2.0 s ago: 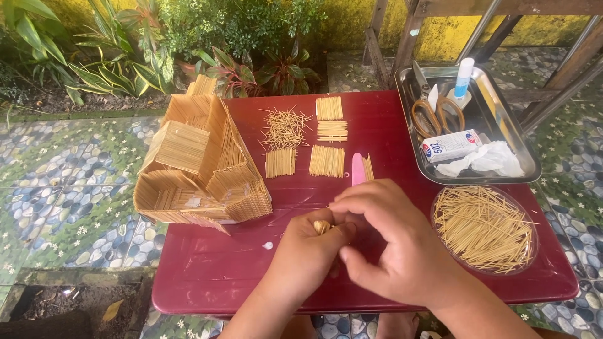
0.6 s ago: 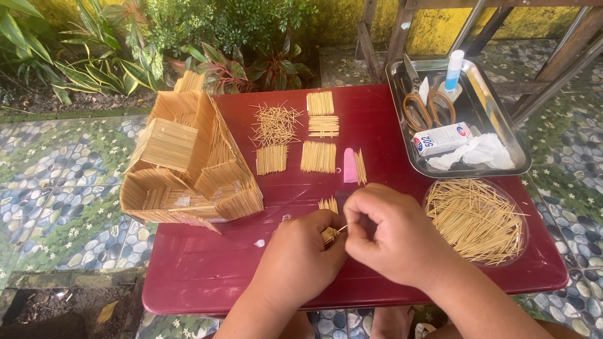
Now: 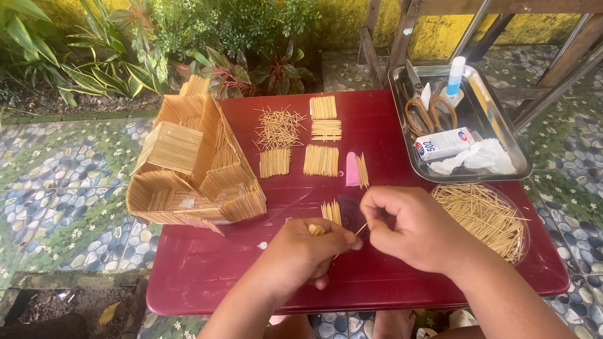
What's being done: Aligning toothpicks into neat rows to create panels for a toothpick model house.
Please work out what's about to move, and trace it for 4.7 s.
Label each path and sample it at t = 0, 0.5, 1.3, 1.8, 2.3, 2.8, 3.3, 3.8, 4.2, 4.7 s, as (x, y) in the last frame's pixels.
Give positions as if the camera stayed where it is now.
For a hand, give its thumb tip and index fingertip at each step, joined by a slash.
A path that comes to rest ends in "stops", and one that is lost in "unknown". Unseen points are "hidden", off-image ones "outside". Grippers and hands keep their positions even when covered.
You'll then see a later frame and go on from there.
bundle of toothpicks: (317, 230) (299, 220) (307, 227) (308, 227) (308, 227) (307, 226) (300, 220) stops
single toothpick: (361, 229) (339, 203) (339, 214) (340, 214) (340, 214) (339, 213) (376, 175) (372, 165) (367, 161) (367, 168)
left hand: (354, 236)/(359, 248) (340, 217)/(334, 218) (347, 234)/(339, 240) (346, 235)/(342, 243) (344, 235)/(341, 242) (344, 233)/(342, 241) (331, 220)/(336, 215) (331, 219)/(338, 220) stops
right hand: (374, 228)/(382, 232) (334, 255)/(336, 188) (342, 247)/(337, 198) (342, 247)/(338, 198) (343, 247)/(338, 198) (341, 249)/(338, 196) (387, 182)/(384, 182) (379, 184)/(381, 183) (376, 183)/(372, 165) (379, 191)/(368, 173)

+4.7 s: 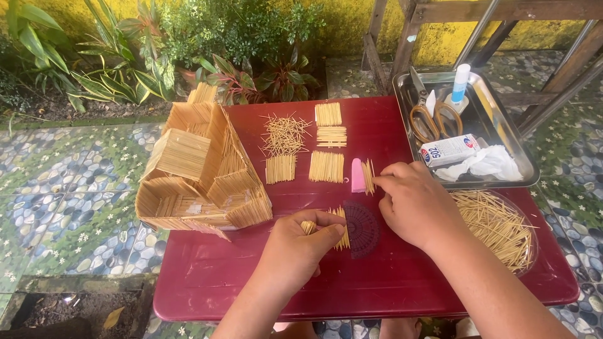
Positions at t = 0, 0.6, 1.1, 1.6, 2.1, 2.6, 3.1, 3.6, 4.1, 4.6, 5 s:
bundle of toothpicks: (308, 227) (308, 227) (329, 239) (334, 245) (337, 247) (321, 234) (309, 226) (309, 227) (308, 225) (299, 221) (308, 227)
single toothpick: hidden hidden hidden hidden hidden (362, 221) (346, 204) (347, 204) (344, 209) (344, 220) (344, 219)
left hand: (339, 226)/(344, 229) (340, 228)/(346, 229) (344, 252)/(350, 248) (347, 263)/(351, 259) (351, 264)/(358, 260) (351, 227)/(359, 246) (342, 215)/(355, 224) (344, 217)/(357, 223) (343, 220)/(340, 228) (337, 216)/(335, 225) (346, 232)/(342, 238)
right hand: (385, 198)/(374, 180) (387, 195)/(374, 174) (346, 236)/(349, 238) (348, 244)/(351, 250) (359, 244)/(365, 250) (381, 220)/(384, 226) (341, 242)/(343, 187) (343, 240)/(345, 186) (344, 248)/(341, 191) (343, 251)/(341, 199) (345, 252)/(340, 201)

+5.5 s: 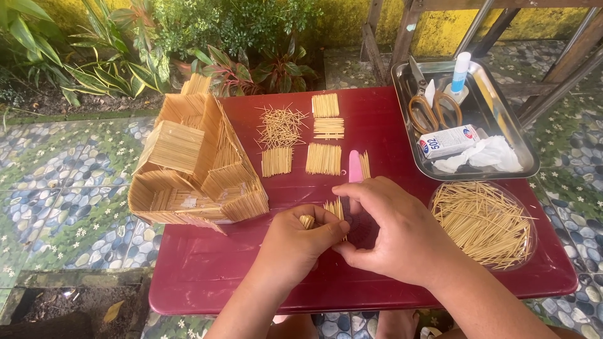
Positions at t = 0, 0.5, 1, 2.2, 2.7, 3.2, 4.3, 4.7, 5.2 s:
bundle of toothpicks: (307, 221) (309, 222) (309, 221) (311, 228) (319, 230) (327, 234) (311, 220) (312, 220) (325, 230)
left hand: (346, 225)/(338, 232) (347, 226)/(339, 234) (342, 224)/(338, 232) (318, 232)/(324, 225) (325, 230)/(329, 221) (328, 243)/(333, 229) (337, 227)/(345, 223) (342, 231)/(346, 227) (333, 244)/(344, 235)
right hand: (342, 245)/(336, 195) (342, 245)/(336, 196) (340, 248)/(336, 195) (349, 229)/(338, 191) (347, 221)/(337, 202) (336, 231)/(331, 228) (343, 226)/(337, 217) (327, 263)/(325, 207) (336, 233)/(338, 234)

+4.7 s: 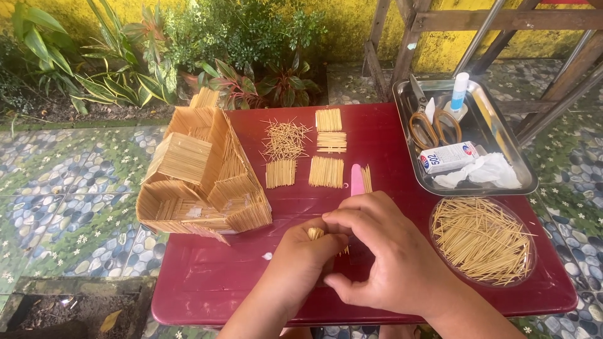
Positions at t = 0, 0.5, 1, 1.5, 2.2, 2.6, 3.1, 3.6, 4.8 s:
bundle of toothpicks: (315, 233) (328, 242) (331, 244) (334, 247) (307, 231) (311, 233) (304, 228) (309, 231) (311, 233)
single toothpick: hidden hidden hidden hidden (344, 211) (354, 230) (340, 209) (345, 213) (343, 221)
left hand: (344, 243)/(348, 240) (336, 256)/(347, 248) (328, 260)/(345, 246) (343, 259)/(346, 255) (340, 221)/(357, 233) (350, 229)/(357, 241) (343, 225)/(338, 228) (348, 231)/(342, 233) (349, 235)/(343, 243)
right hand: (330, 275)/(329, 220) (339, 245)/(341, 246) (341, 250)/(347, 256) (354, 246)/(361, 253) (361, 220)/(349, 212) (362, 213)/(364, 228) (345, 255)/(345, 194) (344, 252)/(340, 194) (346, 256)/(341, 203)

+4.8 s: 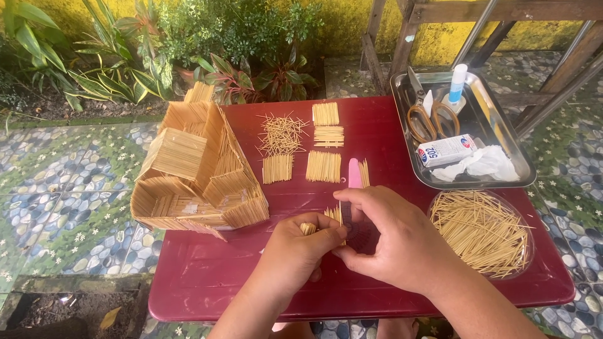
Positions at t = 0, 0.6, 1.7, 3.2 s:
left hand: (346, 230)/(340, 238) (343, 227)/(341, 237) (313, 231)/(297, 248) (321, 235)/(321, 228)

